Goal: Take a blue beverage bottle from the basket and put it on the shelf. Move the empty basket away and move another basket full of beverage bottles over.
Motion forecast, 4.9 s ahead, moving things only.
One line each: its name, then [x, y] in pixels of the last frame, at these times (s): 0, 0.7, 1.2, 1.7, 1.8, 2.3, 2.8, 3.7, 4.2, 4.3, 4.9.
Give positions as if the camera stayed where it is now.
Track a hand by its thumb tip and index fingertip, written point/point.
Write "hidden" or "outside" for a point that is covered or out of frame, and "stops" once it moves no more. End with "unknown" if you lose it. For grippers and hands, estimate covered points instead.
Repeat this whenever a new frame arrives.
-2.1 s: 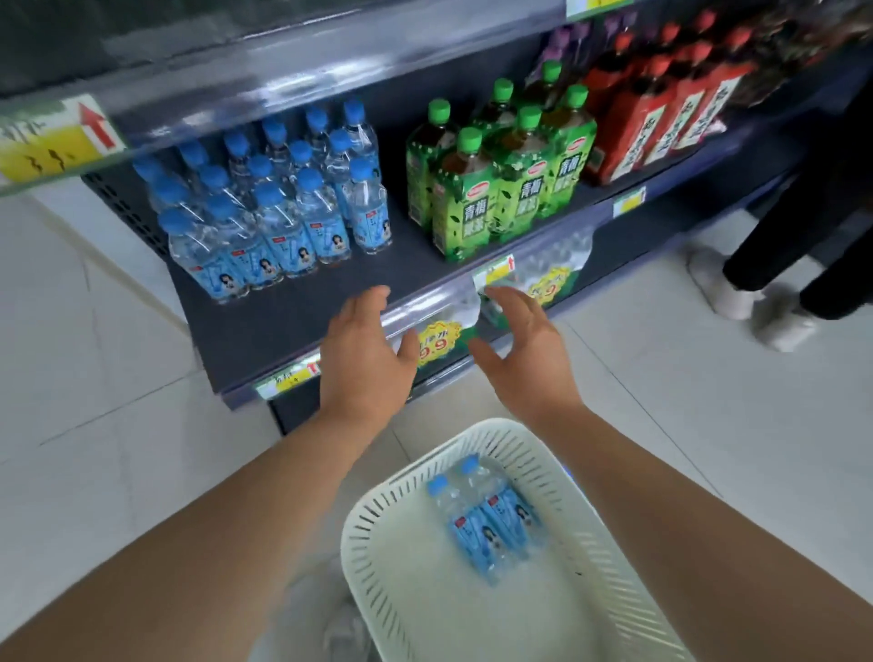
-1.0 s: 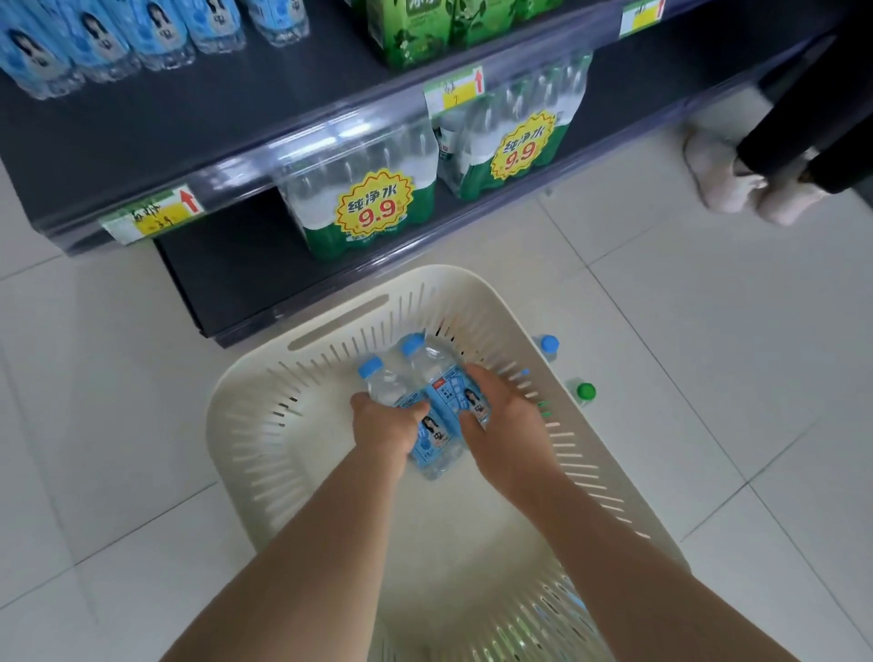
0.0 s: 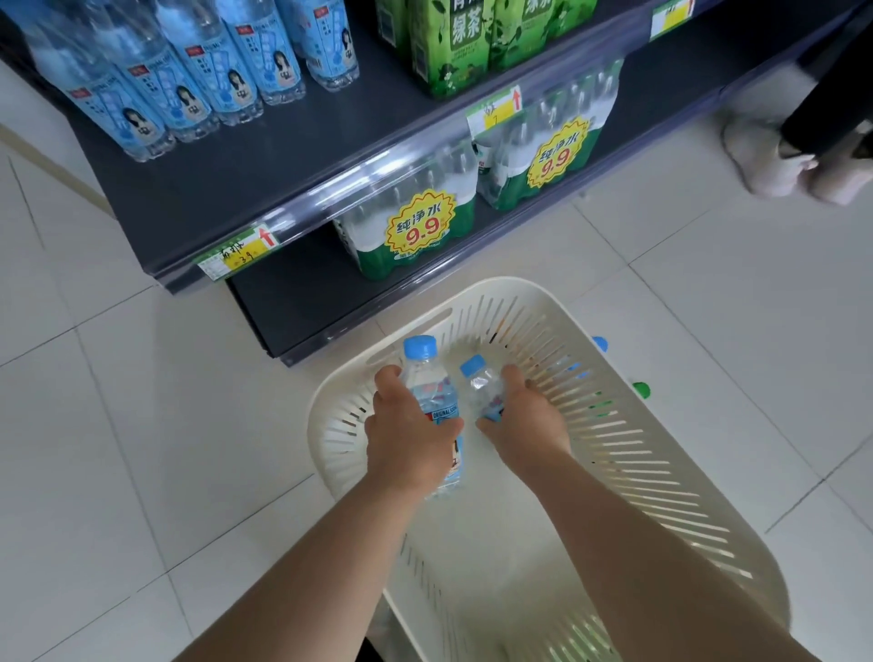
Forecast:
blue-label bottle with blue cap: [432, 410] [155, 202] [30, 134] [88, 100] [81, 99] [79, 106] [64, 90] [97, 137] stops
blue-label bottle with blue cap: [490, 394] [399, 129] [218, 97] [215, 90] [210, 88] [173, 86] [159, 78] [184, 103] stops
cream slotted plastic basket: [525, 505] [525, 505] [525, 505] [525, 505] [525, 505] [525, 505] [525, 505] [525, 505] [528, 543] [524, 536] [712, 609]
left hand: [461, 418]/[405, 366] [255, 234]/[138, 143] [105, 163]/[18, 115] [149, 134]/[78, 85] [145, 139]/[71, 88] [124, 153]/[72, 94] [139, 144]/[63, 91] [405, 518]/[308, 449] [443, 623]/[338, 503] [442, 623]/[342, 503] outside/[543, 513]
right hand: [483, 417]/[503, 378] [335, 127]/[427, 15] [169, 84]/[234, 43] [185, 95]/[222, 44] [180, 89]/[221, 38] [143, 101]/[188, 56] [162, 126]/[216, 31] [622, 544]/[701, 433] [658, 648]/[718, 541] [660, 659]/[721, 554] outside

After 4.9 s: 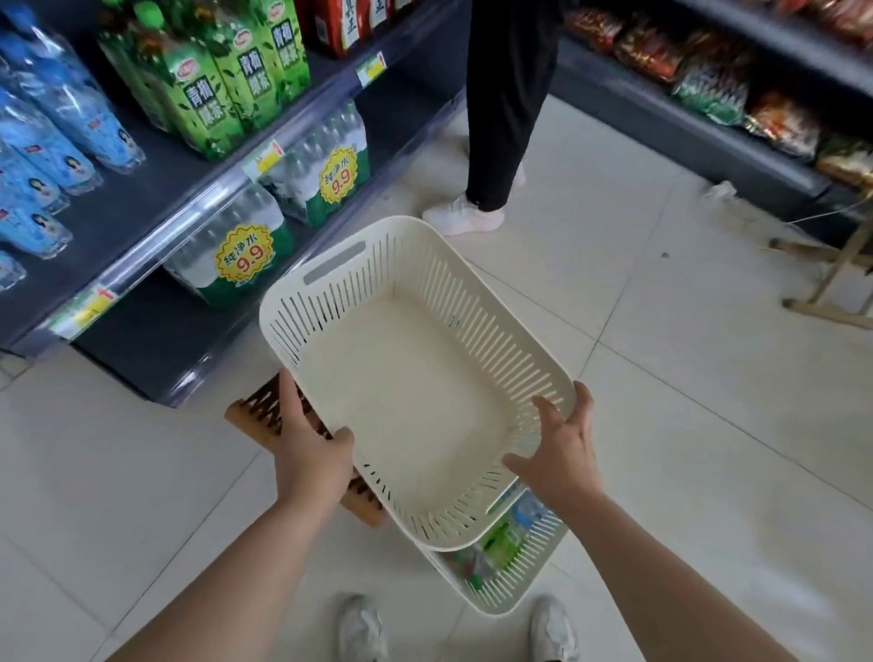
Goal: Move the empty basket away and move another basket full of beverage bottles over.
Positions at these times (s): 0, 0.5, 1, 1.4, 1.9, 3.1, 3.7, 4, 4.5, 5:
cream slotted plastic basket: [416, 385] [571, 350] [599, 376] [584, 382] [604, 376] stops
cream slotted basket of bottles: [502, 549] [502, 549] [502, 549] [502, 549] [502, 549] [533, 514] [532, 484] [415, 446] [330, 395] [336, 392]
blue-label bottle with blue cap: hidden hidden hidden hidden [577, 472] [576, 502] [625, 481] [485, 458] [348, 428] [348, 426]
blue-label bottle with blue cap: hidden hidden hidden hidden [552, 438] [541, 468] [572, 421] [466, 393] [380, 380] [381, 381]
green-label bottle with green cap: hidden hidden hidden hidden hidden [509, 544] [482, 530] [360, 464] [282, 382] [292, 377]
green-label bottle with green cap: hidden hidden hidden hidden hidden [483, 525] [442, 489] [341, 421] [297, 350] [306, 348]
green-label bottle with green cap: hidden hidden hidden hidden hidden [538, 564] [542, 591] [367, 508] [247, 394] [252, 386]
green-label bottle with green cap: hidden hidden hidden [434, 496] [434, 496] [457, 501] [411, 447] [336, 378] [316, 321] [325, 320]
left hand: [348, 435]/[304, 363] [565, 360]/[534, 301] [598, 391]/[577, 353] [579, 408]/[546, 377] [537, 432]/[512, 432] [417, 567]/[462, 590] [288, 524]/[369, 569] [181, 366]/[240, 441] [212, 240]/[230, 305] [224, 237]/[259, 300]
right hand: [507, 451]/[538, 391] [687, 413]/[715, 378] [684, 412]/[698, 388] [652, 426]/[664, 405] [587, 422]/[587, 394] [558, 410]/[589, 431] [598, 326]/[645, 369] [532, 329]/[562, 382] [464, 374]/[460, 427] [454, 380]/[452, 425]

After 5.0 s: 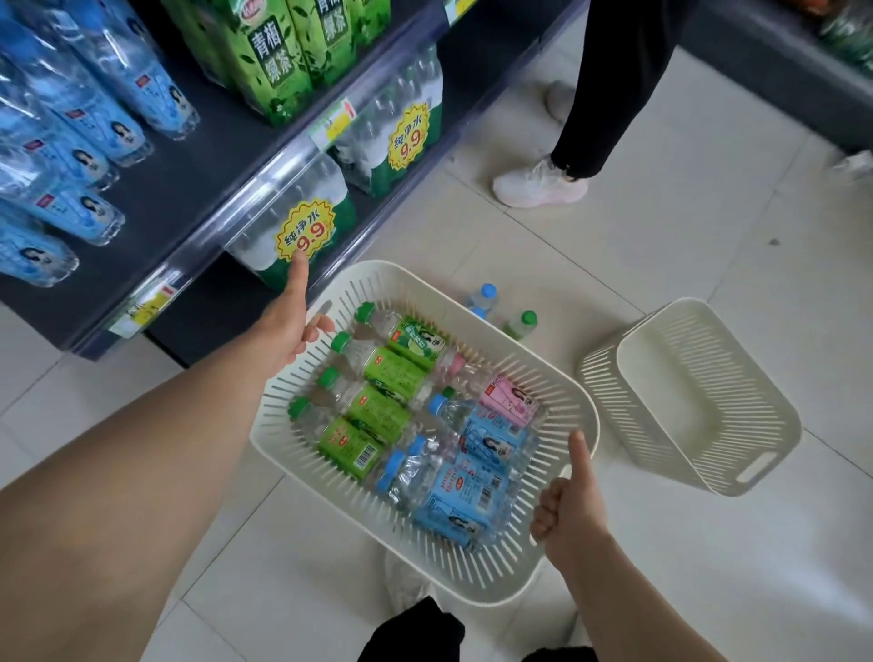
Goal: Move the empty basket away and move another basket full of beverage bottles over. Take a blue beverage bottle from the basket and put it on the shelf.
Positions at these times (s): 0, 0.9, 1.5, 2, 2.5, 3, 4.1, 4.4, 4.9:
cream slotted basket of bottles: [423, 430] [438, 402] stops
blue-label bottle with blue cap: [447, 489] [445, 485] [389, 455] [368, 452] [309, 430] [103, 283] [83, 161] [77, 162] [78, 169]
blue-label bottle with blue cap: [484, 431] [486, 442] [467, 425] [472, 434] [463, 400] [271, 186] [164, 103] [146, 114] [116, 126]
left hand: [302, 245]/[336, 315] [466, 462]/[423, 493] [407, 440]/[359, 448] [382, 439]/[329, 452] [320, 410]/[254, 437] [113, 256]/outside [69, 115]/outside [25, 106]/outside [26, 115]/outside
right hand: [569, 432]/[569, 493] [493, 415]/[506, 388] [463, 466]/[489, 418] [472, 468]/[491, 423] [459, 414]/[464, 391] [276, 225]/[267, 176] [168, 144]/[169, 90] [156, 157]/[143, 99] [153, 151]/[118, 91]

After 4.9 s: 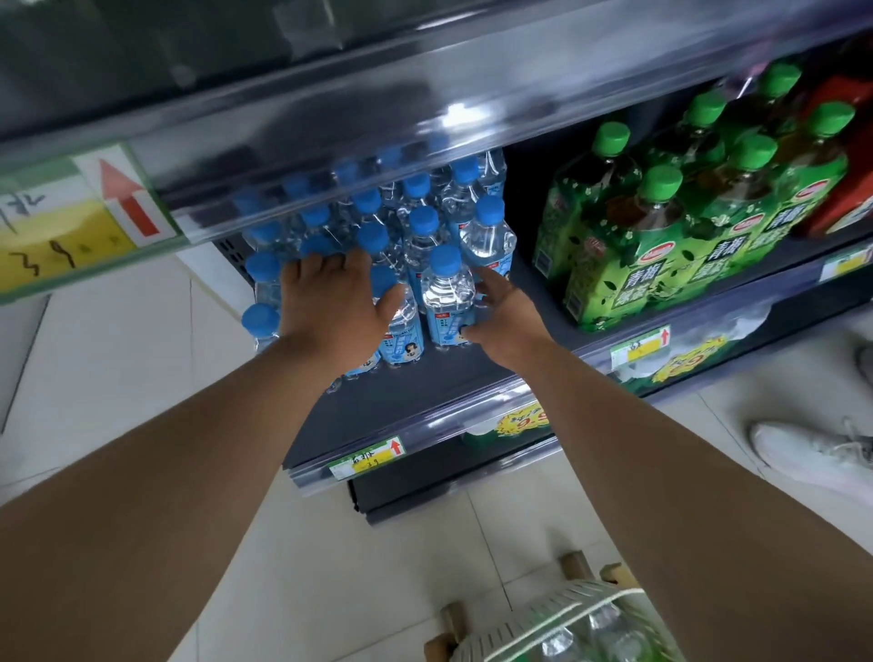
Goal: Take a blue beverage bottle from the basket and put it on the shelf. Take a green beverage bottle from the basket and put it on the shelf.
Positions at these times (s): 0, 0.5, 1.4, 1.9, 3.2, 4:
left hand: [397, 285]/[353, 269] [430, 491]/[380, 428] outside/[478, 644] outside outside unknown
right hand: [467, 330]/[466, 268] [612, 496]/[620, 405] outside outside outside unknown

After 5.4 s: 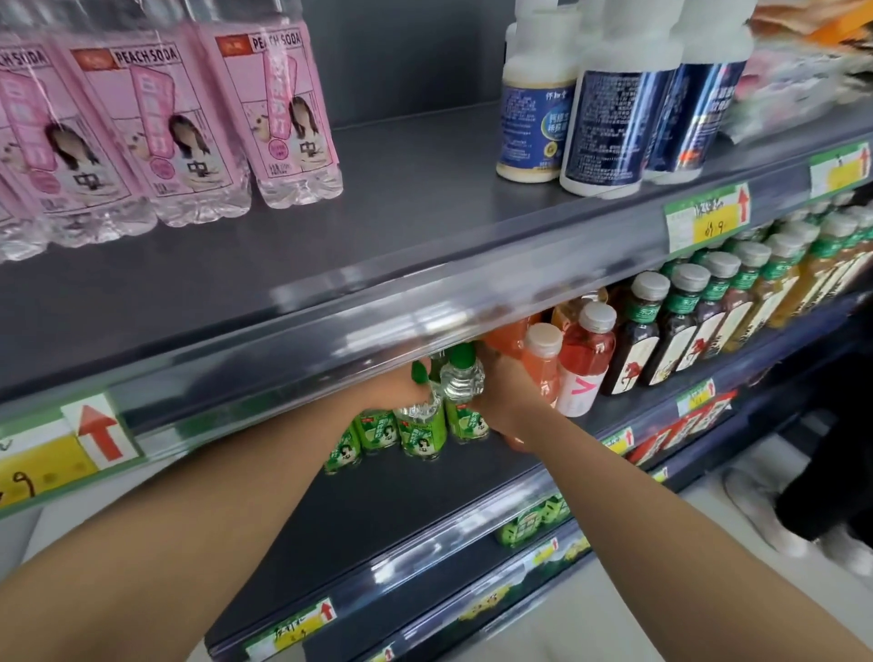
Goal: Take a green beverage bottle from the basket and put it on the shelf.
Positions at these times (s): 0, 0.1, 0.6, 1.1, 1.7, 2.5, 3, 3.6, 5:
green-label bottle with green cap: outside outside outside outside outside outside outside outside [219, 529]
green-label bottle with green cap: outside outside outside outside outside outside outside outside [330, 526]
left hand: [425, 391]/[426, 374] [423, 394]/[428, 368] [438, 384]/[421, 347] [448, 532]/[405, 470] outside outside outside outside [250, 539]/[182, 508]
right hand: [478, 395]/[472, 346] [481, 392]/[473, 346] [475, 388]/[471, 334] [545, 558]/[549, 476] outside outside outside outside [312, 533]/[360, 466]

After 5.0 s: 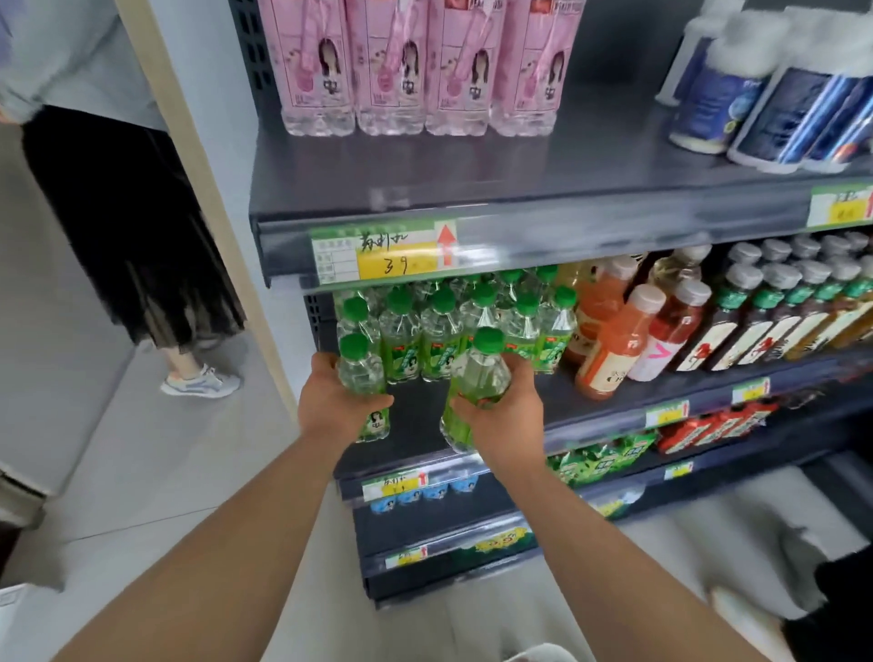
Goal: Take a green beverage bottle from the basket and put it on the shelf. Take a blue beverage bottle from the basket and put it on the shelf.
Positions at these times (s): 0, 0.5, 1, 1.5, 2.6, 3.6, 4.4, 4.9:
green-label bottle with green cap: [473, 390] [425, 375] [412, 370] [422, 380] hidden hidden hidden hidden
left hand: [393, 397]/[343, 364] [367, 411]/[357, 367] [366, 404]/[356, 361] [376, 414]/[344, 393] outside outside outside outside
right hand: [454, 396]/[493, 358] [407, 389]/[446, 347] [394, 388]/[435, 351] [494, 439]/[520, 395] outside outside outside outside

